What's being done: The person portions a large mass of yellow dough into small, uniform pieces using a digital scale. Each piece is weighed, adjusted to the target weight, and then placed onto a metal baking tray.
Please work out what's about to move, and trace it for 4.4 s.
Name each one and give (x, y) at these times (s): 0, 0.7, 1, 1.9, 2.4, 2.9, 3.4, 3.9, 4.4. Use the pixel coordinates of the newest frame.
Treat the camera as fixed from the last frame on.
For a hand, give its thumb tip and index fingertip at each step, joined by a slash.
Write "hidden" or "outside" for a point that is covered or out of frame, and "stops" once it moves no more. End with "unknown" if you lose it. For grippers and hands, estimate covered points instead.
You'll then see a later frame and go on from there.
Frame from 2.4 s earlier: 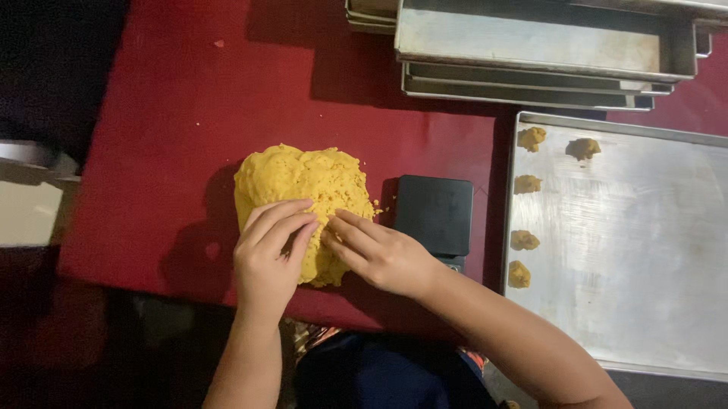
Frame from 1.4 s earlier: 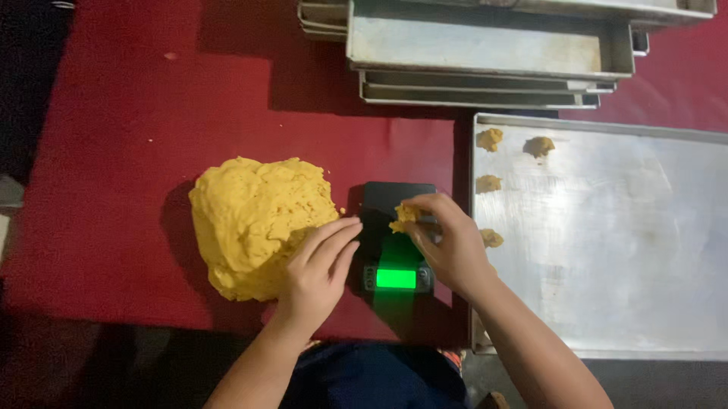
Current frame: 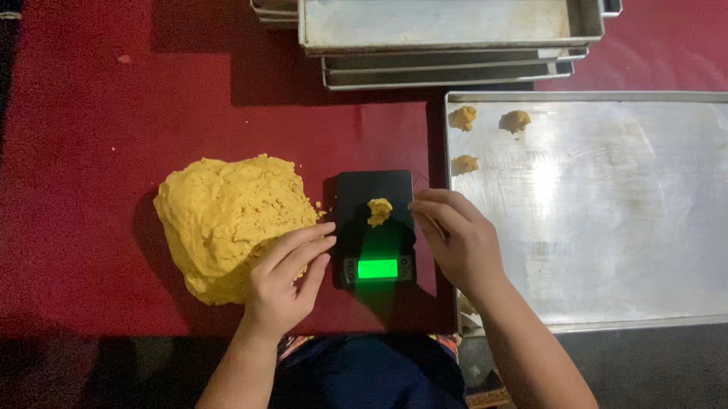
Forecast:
small yellow dough piece: (379, 211) (379, 211) (377, 210) (379, 211) (381, 207) (376, 206) (380, 209) (376, 209) (536, 167)
left hand: (332, 247)/(341, 236) (348, 237)/(362, 229) (364, 226)/(366, 218) (345, 222)/(345, 220) (359, 225)/(360, 223) (344, 226)/(350, 217) (345, 260)/(356, 260) (344, 252)/(368, 254) (339, 250)/(362, 253)
right hand: (416, 211)/(411, 204) (401, 212)/(395, 205) (389, 212)/(385, 204) (389, 207)/(382, 200) (373, 233)/(369, 225) (374, 222)/(370, 220) (276, 234)/(264, 229) (388, 225)/(370, 213) (528, 169)/(529, 159)

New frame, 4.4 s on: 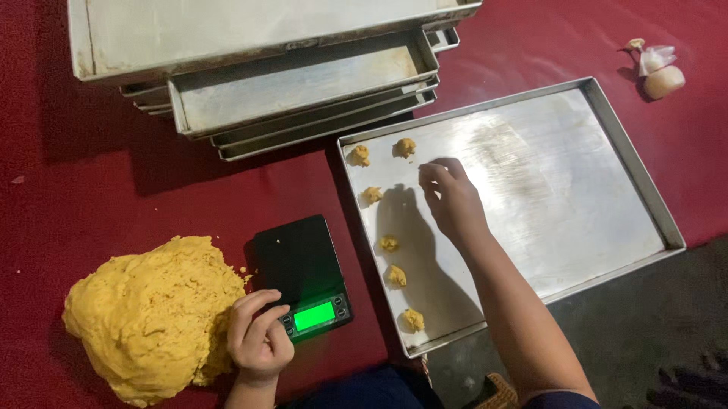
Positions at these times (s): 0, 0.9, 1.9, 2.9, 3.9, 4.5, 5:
small yellow dough piece: hidden hidden (223, 290) (302, 256) stops
left hand: (263, 311)/(287, 307) (202, 319)/(198, 296) (204, 315)/(195, 289) (230, 292)/(237, 279) (140, 335)/(156, 310) (144, 336)/(156, 321) (224, 305)/(235, 294)
right hand: (425, 187)/(422, 178) (212, 303)/(195, 296) (229, 299)/(215, 291) (310, 242)/(293, 238) (205, 315)/(185, 306) (251, 272)/(241, 260) (312, 253)/(303, 245)

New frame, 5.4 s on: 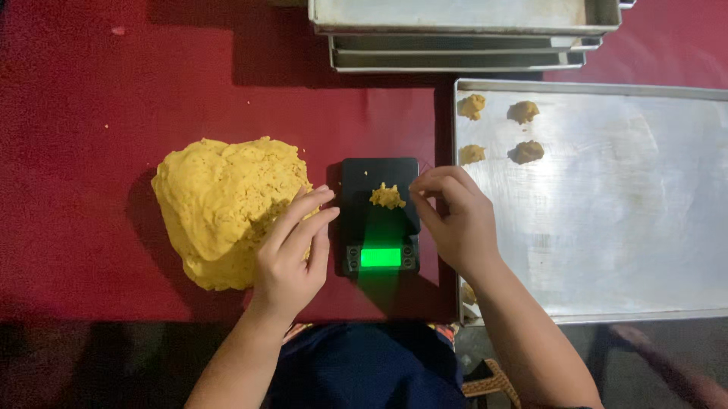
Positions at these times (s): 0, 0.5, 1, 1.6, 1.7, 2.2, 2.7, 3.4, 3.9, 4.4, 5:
left hand: (325, 219)/(341, 213) (368, 214)/(378, 204) (383, 205)/(388, 199) (375, 212)/(383, 201) (373, 213)/(381, 204) (351, 210)/(357, 203) (377, 210)/(387, 202) (366, 209)/(374, 200) (343, 215)/(353, 206) (307, 219)/(319, 201) (281, 231)/(292, 219)
right hand: (415, 197)/(413, 188) (397, 205)/(395, 194) (421, 193)/(425, 181) (415, 204)/(419, 189) (414, 202)/(416, 190) (402, 196)/(399, 187) (395, 201)/(392, 195) (450, 204)/(452, 199) (443, 199)/(445, 194) (419, 204)/(421, 193) (402, 225)/(378, 194)

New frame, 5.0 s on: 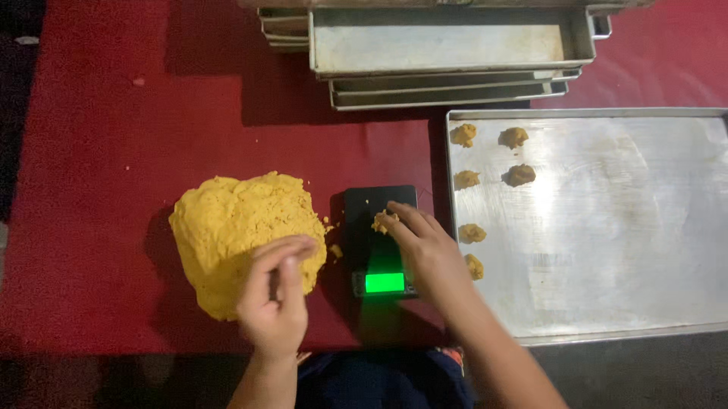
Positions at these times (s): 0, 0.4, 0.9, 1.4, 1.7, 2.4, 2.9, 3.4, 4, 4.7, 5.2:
small yellow dough piece: (383, 222) (381, 223) (524, 212) (522, 226) stops
small yellow dough piece: hidden hidden hidden hidden hidden hidden hidden hidden hidden (290, 266) (383, 224)
left hand: (287, 259)/(298, 247) (345, 240)/(357, 232) (381, 233)/(392, 227) (384, 227)/(394, 222) (378, 231)/(389, 227) (360, 237)/(370, 233) (346, 249)/(357, 243) (265, 261)/(277, 257) (239, 250)/(250, 239) (241, 255)/(252, 240) (361, 239)/(371, 230)
right hand: (402, 247)/(378, 219) (389, 239)/(373, 226) (520, 220)/(516, 199) (522, 238)/(512, 215) (470, 240)/(465, 229) (477, 302)/(482, 294) (486, 322)/(490, 315) (374, 268)/(367, 261) (288, 278)/(283, 257) (284, 269)/(283, 259) (393, 228)/(382, 211)

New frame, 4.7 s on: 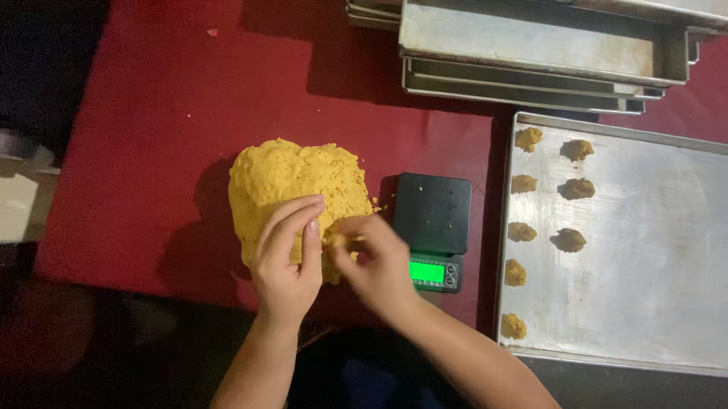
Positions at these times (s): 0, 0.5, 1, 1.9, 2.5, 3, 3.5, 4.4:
small yellow dough piece: (338, 241) (432, 215) (437, 219) stops
left hand: (312, 219)/(325, 206) (420, 225)/(432, 218) (429, 239)/(431, 231) (308, 312)/(323, 270) (323, 287)/(332, 261) (363, 279)/(364, 263) (386, 275)/(394, 263) (283, 329)/(293, 316)
right hand: (335, 242)/(337, 232) (446, 220)/(437, 202) (476, 230)/(478, 221) (378, 264)/(377, 251) (362, 251)/(360, 246) (452, 222)/(449, 217) (478, 228)/(479, 216) (497, 242)/(489, 237)

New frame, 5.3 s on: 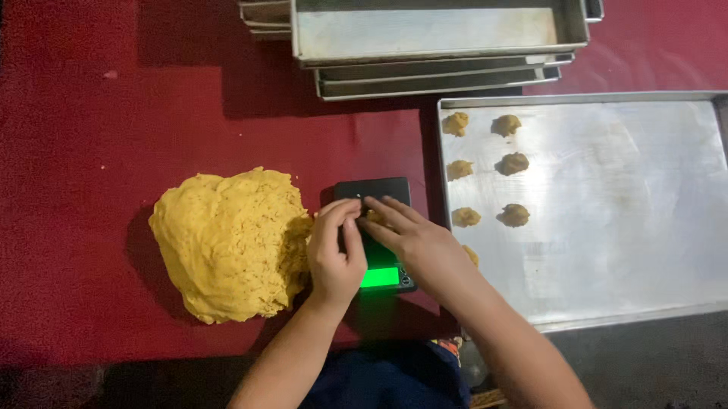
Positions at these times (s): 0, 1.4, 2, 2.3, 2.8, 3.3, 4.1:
small yellow dough piece: (374, 216) (521, 258) (512, 261) (506, 262) stops
small yellow dough piece: hidden hidden hidden hidden hidden (230, 253) (307, 245)
left hand: (347, 213)/(356, 199) (471, 270)/(475, 257) (404, 254)/(408, 249) (207, 292)/(210, 274) (188, 285)/(179, 265) (190, 282)/(186, 265) (314, 264)/(288, 239)
right hand: (398, 236)/(368, 222) (522, 262)/(519, 247) (463, 235)/(466, 233) (328, 255)/(321, 237) (251, 274)/(217, 266) (247, 279)/(236, 267) (315, 257)/(306, 235)

